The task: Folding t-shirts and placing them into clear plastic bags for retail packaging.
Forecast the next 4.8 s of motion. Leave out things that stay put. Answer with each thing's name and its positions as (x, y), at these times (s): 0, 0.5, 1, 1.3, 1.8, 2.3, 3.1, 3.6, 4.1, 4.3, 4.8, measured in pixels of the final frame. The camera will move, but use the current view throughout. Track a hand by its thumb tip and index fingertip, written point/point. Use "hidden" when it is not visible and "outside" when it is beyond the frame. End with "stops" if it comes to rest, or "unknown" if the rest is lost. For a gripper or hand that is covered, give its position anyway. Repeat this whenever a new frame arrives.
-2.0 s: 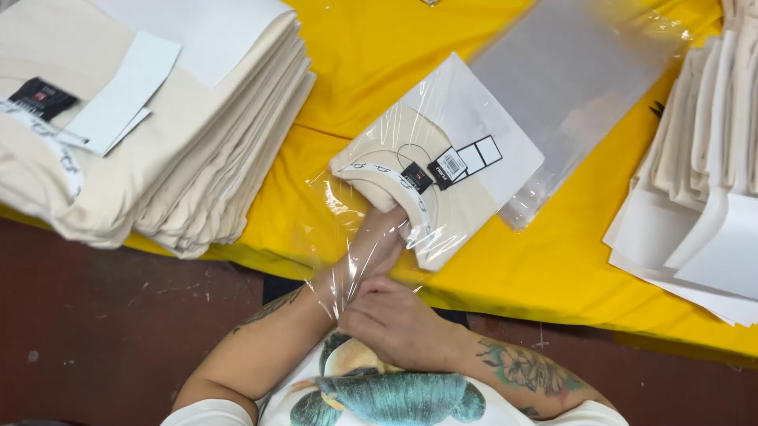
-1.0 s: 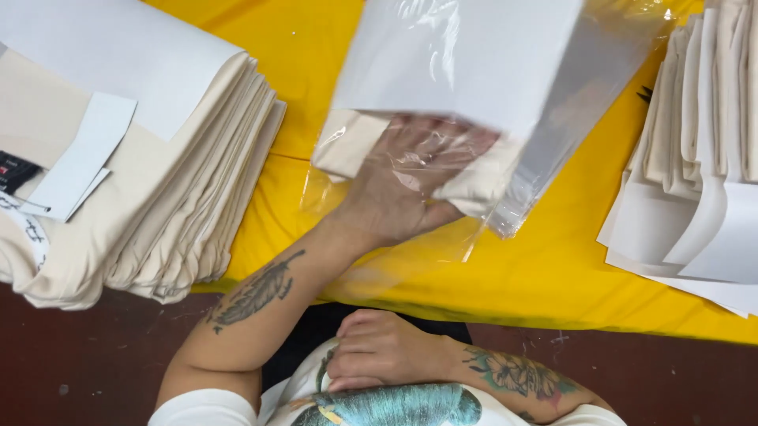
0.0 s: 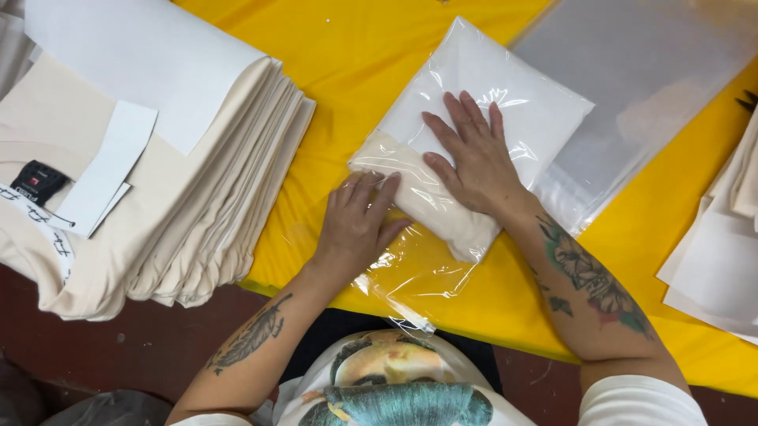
folded cream t-shirt in clear bag: (470, 136) (471, 138) (472, 140) (471, 143) (468, 134) (488, 115) (489, 103) (491, 106) (486, 105) (485, 103) (483, 113)
thin adhesive backing strip: hidden hidden hidden hidden hidden hidden hidden (429, 272) (426, 281) (365, 304) hidden
left hand: (411, 222)/(399, 179) (404, 212)/(391, 201) (419, 234)/(422, 219) (410, 227)/(406, 222) (376, 265)/(377, 257) (389, 262)/(392, 253) (398, 250)/(399, 250) (401, 254)/(402, 258) (395, 279)/(388, 289) (357, 349)/(350, 359) (300, 349)/(313, 318)
right hand: (427, 155)/(425, 119) (428, 160)/(426, 121) (417, 175)/(426, 123) (408, 190)/(406, 150) (386, 217)/(385, 153) (418, 177)/(405, 148) (416, 174)/(405, 144) (417, 175)/(407, 147) (414, 173)/(402, 142) (416, 175)/(406, 141) (506, 244)/(489, 206)

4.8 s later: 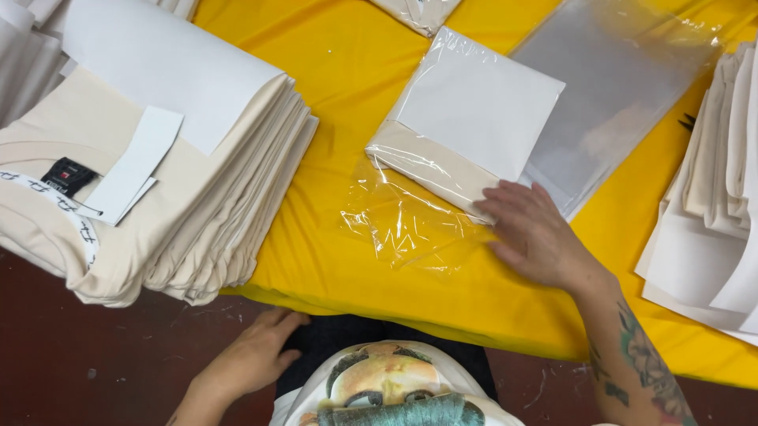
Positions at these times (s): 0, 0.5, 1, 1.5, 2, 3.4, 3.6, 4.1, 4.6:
folded cream t-shirt in clear bag: (465, 124) (479, 131) (479, 153) (471, 150) (472, 153) (463, 174) (458, 174) (450, 176) (448, 173)
left hand: (296, 352)/(309, 322) (343, 242)/(349, 245) (444, 185)/(449, 172) (495, 150)/(503, 118) (512, 165)/(511, 136) (362, 263)/(397, 254) (363, 263)/(392, 245) (363, 234)/(379, 220) (369, 222)/(363, 216)
right hand: (491, 240)/(474, 206) (485, 263)/(482, 261) (476, 291)/(482, 253) (477, 282)/(481, 243) (496, 264)/(493, 237) (516, 265)/(498, 252) (518, 261)/(496, 252) (522, 242)/(508, 248) (520, 234)/(512, 235)

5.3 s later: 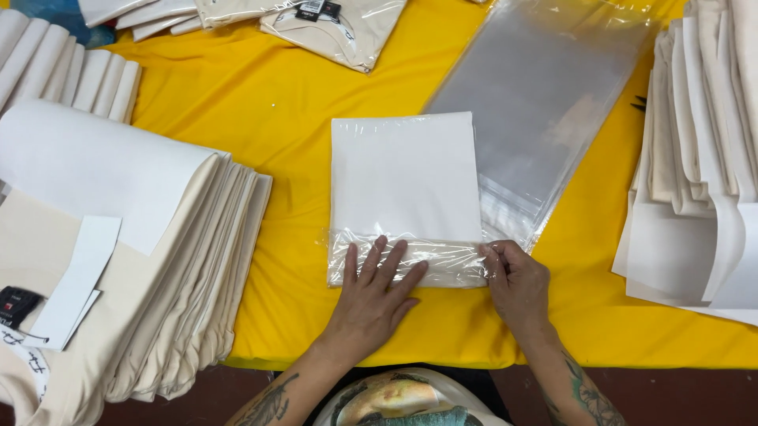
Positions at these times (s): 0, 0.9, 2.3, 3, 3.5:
folded cream t-shirt in clear bag: (405, 201) (420, 189) (422, 179) (429, 164) (403, 141)
left hand: (418, 298)/(425, 264) (451, 267)/(447, 226) (387, 233)/(372, 200) (369, 238)/(372, 200) (334, 210)/(343, 185)
right hand: (490, 252)/(484, 255) (489, 245)/(483, 256) (413, 275)/(437, 216) (470, 209)/(477, 189) (463, 208)/(483, 161)

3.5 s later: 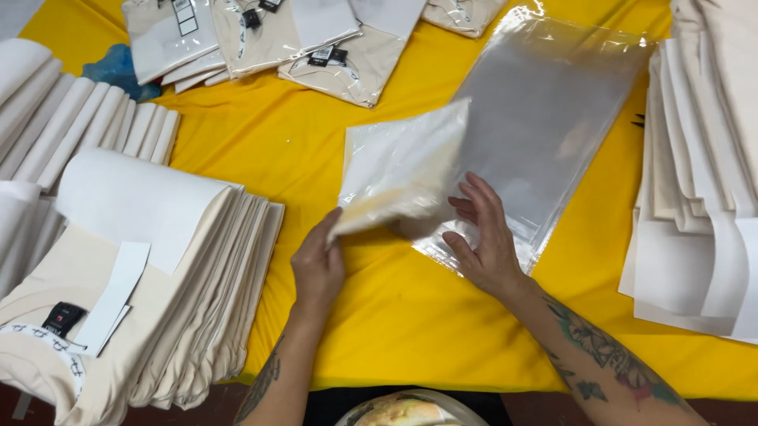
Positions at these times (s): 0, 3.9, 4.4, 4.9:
folded cream t-shirt in clear bag: (400, 169) (324, 61) stops
left hand: (332, 234)/(339, 212) (393, 149)/(400, 145) (394, 151)/(400, 147) (385, 145)/(391, 136)

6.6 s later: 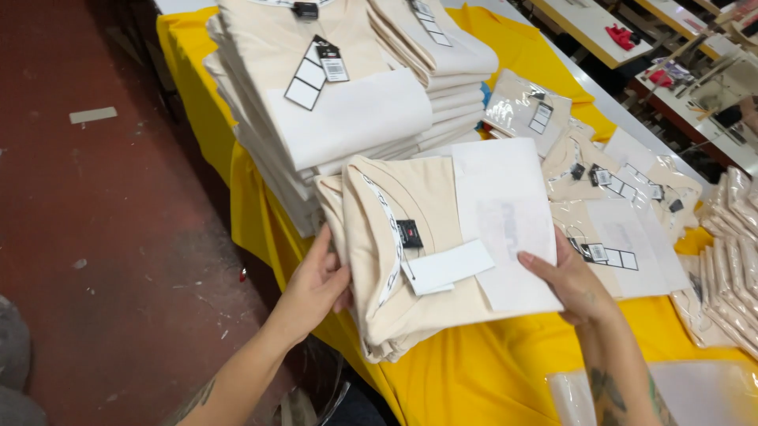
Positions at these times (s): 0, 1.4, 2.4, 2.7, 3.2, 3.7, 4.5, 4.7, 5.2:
folded cream t-shirt with white tags: (450, 237) outside outside stops
empty clear plastic bag: (663, 396) (663, 396) (663, 396) (663, 396) outside stops
left hand: (351, 264)/(331, 220) (576, 384)/(560, 356) (555, 381)/(554, 352) (555, 382)/(547, 357) (552, 388)/(576, 362) outside outside outside outside
right hand: (518, 256)/(526, 224) outside outside/(599, 418) outside outside outside outside outside outside

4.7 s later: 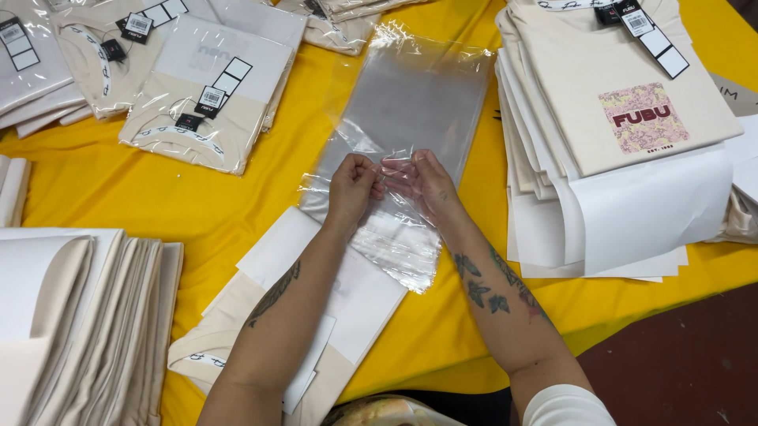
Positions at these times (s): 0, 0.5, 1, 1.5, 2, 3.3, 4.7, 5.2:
empty clear plastic bag: (399, 154) (400, 155) (400, 156) (397, 164) (369, 189) (346, 255) (345, 257) (368, 219)
left hand: (376, 167)/(374, 169) (382, 167)/(378, 168) (394, 173)/(378, 165) (369, 167)/(364, 167) (334, 164)/(326, 150) (283, 272)/(292, 250) (354, 321)/(360, 301) (370, 289)/(375, 290)
right hand: (418, 151)/(414, 163) (417, 153)/(414, 166) (428, 152)/(423, 162) (415, 164)/(429, 146) (382, 210)/(388, 207) (409, 301)/(405, 295) (380, 327)/(378, 333) (395, 335)/(403, 320)

